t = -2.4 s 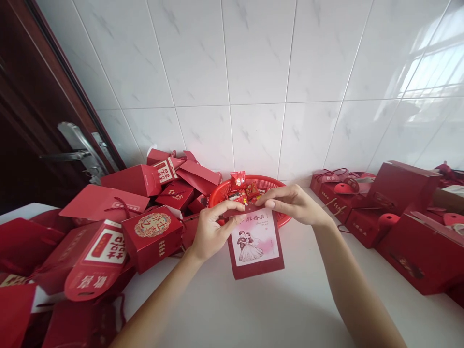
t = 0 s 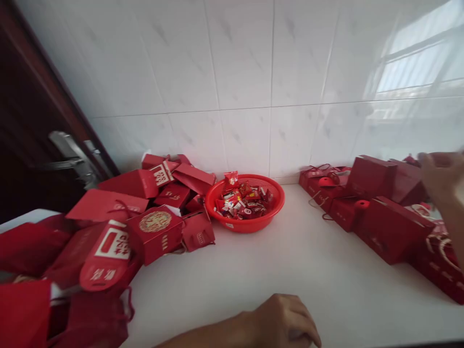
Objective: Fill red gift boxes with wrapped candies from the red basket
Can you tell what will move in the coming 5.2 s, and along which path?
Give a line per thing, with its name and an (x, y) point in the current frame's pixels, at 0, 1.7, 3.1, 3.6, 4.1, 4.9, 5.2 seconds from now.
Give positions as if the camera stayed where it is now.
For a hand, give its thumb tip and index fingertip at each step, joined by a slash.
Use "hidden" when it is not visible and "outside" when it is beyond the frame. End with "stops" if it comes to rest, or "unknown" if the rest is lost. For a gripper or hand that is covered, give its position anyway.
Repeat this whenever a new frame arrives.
red gift box with clear window: hidden (223, 275) (240, 237) (242, 249) stops
right hand: (414, 156)/(420, 157) (245, 264)/(241, 247) (250, 252)/(251, 242) (269, 195)/(268, 200) (241, 182)/(242, 183) (241, 174)/(248, 179) (239, 187)/(243, 186)

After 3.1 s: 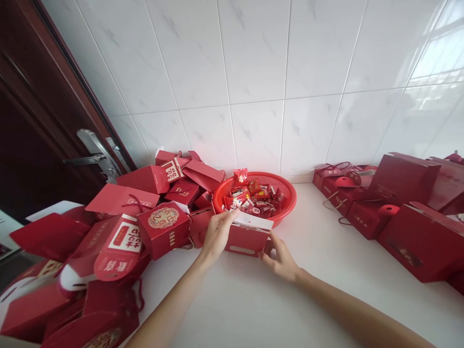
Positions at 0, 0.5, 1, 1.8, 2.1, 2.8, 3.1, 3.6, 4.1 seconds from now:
red gift box with clear window: (247, 237) (249, 250) stops
bunch of red wrapped candies: hidden hidden hidden (250, 175) (248, 184) (275, 178) stops
left hand: (239, 209)/(242, 223) (231, 211)/(244, 227) (249, 197)/(250, 201) (244, 186)/(239, 181) (244, 182)/(245, 183) (254, 210)/(257, 207) (256, 215)/(256, 209) (254, 204)/(256, 194) (248, 197)/(253, 193)
right hand: (258, 253)/(259, 243) (280, 195)/(279, 200) (250, 179)/(252, 181) (251, 171)/(258, 176) (248, 184)/(252, 183) (276, 180)/(278, 175) stops

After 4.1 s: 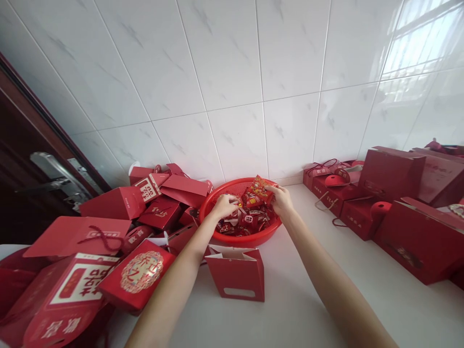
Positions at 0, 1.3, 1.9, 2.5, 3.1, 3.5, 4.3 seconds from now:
bunch of red wrapped candies: (260, 189) (265, 186) (266, 186) (267, 185) (268, 184) stops
left hand: (236, 209)/(242, 203) (253, 198)/(249, 200) (244, 186)/(245, 183) (250, 192)/(249, 183) (245, 189)/(249, 186) (250, 192)/(250, 180) (257, 206)/(266, 202)
right hand: (263, 187)/(266, 186) (268, 184)/(273, 184) (269, 181)/(275, 184) (264, 185)/(270, 183) (265, 183)/(271, 182) (266, 180)/(270, 180) (273, 179)/(276, 179)

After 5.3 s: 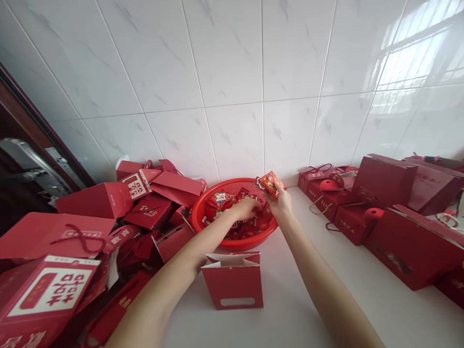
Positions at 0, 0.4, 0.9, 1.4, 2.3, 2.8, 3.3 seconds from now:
red gift box with clear window: (234, 281) (234, 281) (234, 281) (234, 281) (239, 273) stops
bunch of red wrapped candies: (269, 185) (268, 184) (266, 183) (255, 188) (241, 220) (232, 223) (230, 223)
left hand: (258, 211)/(261, 211) (250, 182)/(246, 188) (251, 185)/(247, 188) (242, 198)/(243, 191) (228, 247)/(235, 248) (228, 259)/(235, 239) (229, 259)/(231, 238)
right hand: (272, 181)/(275, 182) (271, 180)/(273, 181) (267, 179)/(269, 180) (255, 184)/(256, 184) (248, 227)/(244, 213) (237, 232)/(231, 220) (231, 235)/(225, 221)

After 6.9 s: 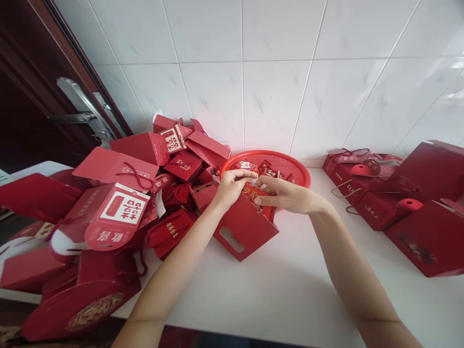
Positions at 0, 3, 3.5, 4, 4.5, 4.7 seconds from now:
red gift box with clear window: (244, 225) (249, 229) (255, 231) (266, 230) (264, 216) (262, 209)
left hand: (250, 180)/(258, 178) (251, 180)/(256, 179) (264, 194)/(272, 196) (265, 207)/(273, 203) (262, 190)/(267, 187) (253, 176)/(255, 164)
right hand: (255, 201)/(253, 195) (252, 239)/(251, 225) (264, 223)/(262, 217) (267, 201)/(262, 206) (281, 189)/(272, 177) (276, 183)/(267, 182)

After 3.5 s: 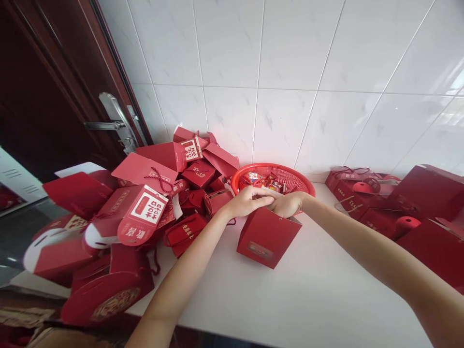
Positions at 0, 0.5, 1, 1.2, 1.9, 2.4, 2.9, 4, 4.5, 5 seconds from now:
red gift box with clear window: (268, 235) (277, 236) (275, 223) (274, 216) (274, 226) (283, 236) (282, 245) outside outside outside
left hand: (277, 202)/(284, 204) (277, 214)/(284, 211) (274, 198)/(278, 197) (266, 185)/(268, 175) (269, 193)/(271, 191) (277, 208)/(281, 204) (272, 211)/(273, 209) (283, 233)/(284, 243) (287, 242)/(283, 254) (282, 240)/(280, 250)
right hand: (274, 230)/(272, 224) (281, 208)/(275, 212) (292, 199)/(282, 188) (288, 192)/(279, 192) (288, 195)/(284, 201) (287, 207)/(282, 204) (285, 216)/(284, 217) outside outside outside

